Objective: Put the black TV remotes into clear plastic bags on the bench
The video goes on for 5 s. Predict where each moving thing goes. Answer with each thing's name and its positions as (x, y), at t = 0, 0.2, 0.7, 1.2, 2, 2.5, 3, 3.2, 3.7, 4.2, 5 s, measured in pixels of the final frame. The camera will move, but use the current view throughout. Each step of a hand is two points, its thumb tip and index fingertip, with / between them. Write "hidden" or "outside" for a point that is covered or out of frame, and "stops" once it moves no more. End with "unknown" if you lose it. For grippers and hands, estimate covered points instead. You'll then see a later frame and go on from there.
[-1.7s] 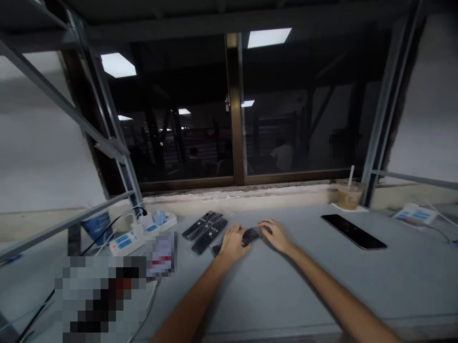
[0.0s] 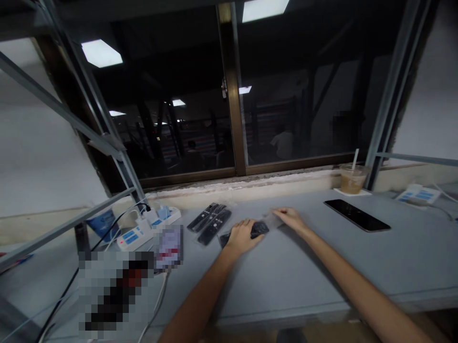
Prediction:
black TV remote: (245, 233) (249, 231) (244, 222) (243, 227) (277, 209) (260, 222) (257, 229) (260, 225) (254, 217) stops
clear plastic bag: (250, 231) (252, 228) (250, 221) (246, 225) (242, 214) (240, 202) (246, 208) (244, 207) (261, 220) (256, 213) (296, 208)
left hand: (262, 236)/(258, 225) (258, 239)/(254, 221) (253, 227)/(250, 218) (257, 231)/(253, 220) (237, 215)/(235, 212) (232, 210)/(232, 210) (241, 214)/(238, 211) (239, 214)/(236, 210) (252, 222)/(250, 217) (249, 219)/(249, 212) (224, 221)/(222, 214)
right hand: (271, 211)/(274, 218) (272, 207)/(270, 213) (271, 213)/(267, 217) (265, 217)/(271, 226) (295, 198)/(290, 202) (274, 209)/(273, 212) (267, 221)/(268, 226) (270, 215)/(272, 220) (275, 211)/(272, 212) (274, 201)/(271, 199) (303, 199)/(323, 194)

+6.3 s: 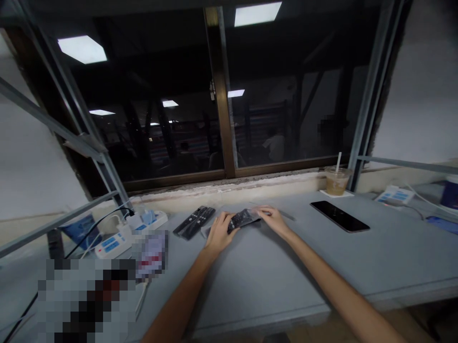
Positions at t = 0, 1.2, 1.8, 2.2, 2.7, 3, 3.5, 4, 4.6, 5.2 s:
black TV remote: (235, 222) (261, 206) (237, 228) (238, 228) stops
black TV remote: (198, 224) (198, 224) (198, 224) (198, 224) (198, 224) (198, 224) (196, 226) (195, 226) (204, 219) (222, 225)
clear plastic bag: (240, 220) (223, 212) (217, 209) (220, 207) (234, 214) (245, 203) (261, 205) (264, 207) (264, 207) hidden
clear plastic bag: (200, 222) (200, 222) (200, 222) (200, 222) (200, 222) (200, 222) (194, 225) (192, 226) (204, 215) (226, 222)
left hand: (237, 228)/(237, 215) (214, 215)/(218, 208) (214, 213)/(215, 211) (216, 213)/(217, 211) (235, 222)/(236, 218) (224, 217)/(222, 206) (211, 220)/(205, 213) (207, 226)/(202, 219) (210, 222)/(207, 209) (226, 230)/(226, 221)
right hand: (256, 211)/(254, 214) (282, 200)/(278, 202) (257, 219)/(259, 221) (258, 217)/(261, 216) (244, 223)/(238, 220) (271, 203)/(264, 197) (279, 215)/(277, 211) (277, 209)/(282, 199) (269, 214)/(262, 208) (266, 214)/(256, 207)

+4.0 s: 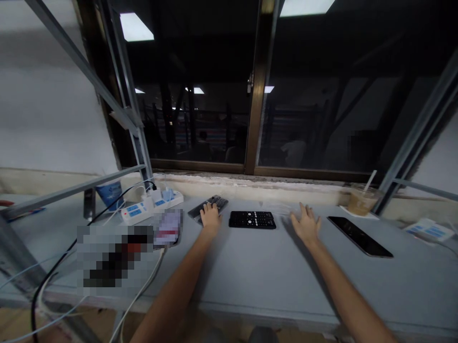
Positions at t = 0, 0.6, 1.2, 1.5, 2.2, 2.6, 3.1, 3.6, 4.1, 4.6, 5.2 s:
black TV remote: (212, 211) (222, 206) (239, 216) (238, 217) (237, 219) (236, 219) (237, 219) (240, 221) (241, 220) (258, 210) (282, 227)
clear plastic bag: (213, 210) (227, 202) (250, 213) (248, 214) (240, 218) (236, 219) (236, 220) (242, 222) (244, 220) (237, 217) (239, 203)
left hand: (220, 214)/(216, 206) (225, 210)/(223, 198) (238, 221)/(240, 213) (237, 221)/(240, 216) (246, 223)/(243, 215) (253, 225)/(245, 214) (252, 225)/(245, 215) (254, 227)/(250, 216) (254, 227)/(251, 215) (246, 221)/(243, 212) (231, 207)/(231, 209)
right hand: (293, 213)/(299, 204) (284, 216)/(277, 209) (281, 215)/(272, 207) (280, 215)/(272, 208) (274, 209)/(268, 213) (271, 212)/(266, 220) (266, 218)/(262, 215) (266, 218)/(264, 218) (264, 219)/(262, 219) (283, 204)/(279, 204) (294, 204)/(290, 210)

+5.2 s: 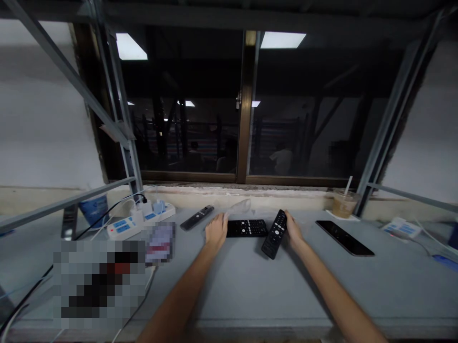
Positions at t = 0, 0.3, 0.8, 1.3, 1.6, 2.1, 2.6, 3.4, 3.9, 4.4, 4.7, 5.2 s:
black TV remote: (275, 234) (251, 233) (246, 239) (247, 240) stops
black TV remote: (198, 217) (198, 217) (198, 217) (198, 217) (198, 217) (198, 217) (198, 217) (197, 217) (201, 220) (203, 224) (204, 222) (233, 223)
clear plastic bag: (233, 212) (231, 212) (233, 211) (234, 208) (241, 219) (248, 221) (248, 222) (308, 192) (292, 192) (279, 219) (271, 218) hidden
clear plastic bag: (199, 216) (199, 216) (199, 216) (199, 216) (199, 216) (199, 216) (199, 216) (199, 215) (203, 218) (204, 222) (207, 220) (237, 218)
left hand: (225, 217)/(225, 219) (225, 218)/(223, 222) (227, 219)/(226, 220) (228, 217)/(226, 214) (236, 221)/(237, 218) (240, 226)/(243, 221) (235, 223)/(238, 222) (208, 218)/(206, 212) (208, 223)/(205, 220) (210, 225)/(205, 215) (209, 224)/(208, 214) (237, 227)/(238, 210)
right hand: (285, 211)/(281, 216) (267, 215)/(265, 214) (262, 229)/(265, 233) (266, 222)/(267, 218) (258, 226)/(257, 211) (262, 222)/(258, 215) (261, 224)/(259, 215) (310, 211)/(311, 204) (309, 213)/(307, 205) (285, 225)/(289, 214) (283, 217)/(285, 207) (274, 214)/(272, 205)

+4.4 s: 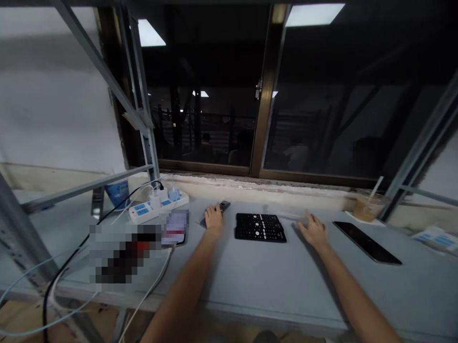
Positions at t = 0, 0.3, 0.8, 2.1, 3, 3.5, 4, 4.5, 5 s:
black TV remote: (215, 213) (217, 212) (247, 215) (247, 220) (244, 218) (253, 217) (252, 215) stops
clear plastic bag: (217, 212) (219, 210) (251, 211) (253, 218) (249, 218) (257, 217) (256, 215) (256, 217) (250, 212)
left hand: (222, 215)/(218, 205) (222, 214)/(220, 204) (250, 220)/(251, 203) (250, 226)/(255, 213) (250, 224)/(257, 211) (260, 224)/(266, 211) (253, 222)/(262, 207) (252, 224)/(257, 209) (246, 220)/(252, 207)
right hand: (300, 222)/(305, 212) (299, 214)/(301, 204) (290, 210)/(288, 201) (283, 211)/(278, 213) (274, 221)/(270, 221) (279, 217)/(275, 217) stops

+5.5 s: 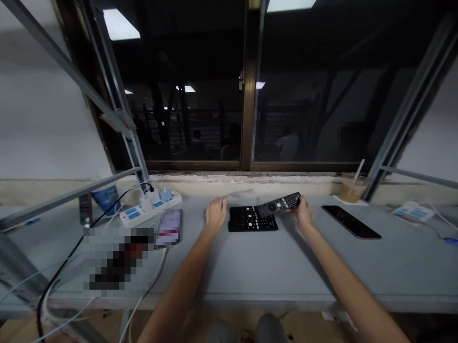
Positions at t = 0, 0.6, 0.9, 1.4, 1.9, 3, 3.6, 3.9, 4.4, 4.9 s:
black TV remote: (251, 210) (251, 210) (251, 210) (251, 210) (251, 210) (257, 206) (239, 202) (217, 201) stops
black TV remote: (252, 217) (252, 217) (252, 217) (252, 217) (252, 217) (262, 213) (245, 208) (223, 206) (215, 206) (220, 207)
black TV remote: (253, 226) (253, 226) (253, 226) (253, 226) (253, 226) (265, 221) (250, 215) (228, 211) (221, 211) (225, 211)
black TV remote: (279, 205) (256, 223) (253, 227) (251, 235) hidden (258, 234) (251, 226) (235, 218) (231, 217) (230, 215)
clear plastic bag: (235, 196) (232, 192) (234, 193) (228, 191) (239, 196) (274, 196) (272, 200) (273, 201) (278, 202) (261, 198)
left hand: (225, 200)/(227, 199) (228, 202)/(228, 208) (230, 203)/(228, 209) (225, 200)/(224, 205) (235, 204)/(235, 203) (265, 242)/(262, 213) (264, 233)/(246, 208) (250, 221)/(228, 204) (246, 218)/(226, 203) (241, 213)/(225, 201)
right hand: (298, 194)/(292, 195) (271, 203)/(266, 201) (264, 224)/(259, 210) (266, 242)/(264, 230) unknown

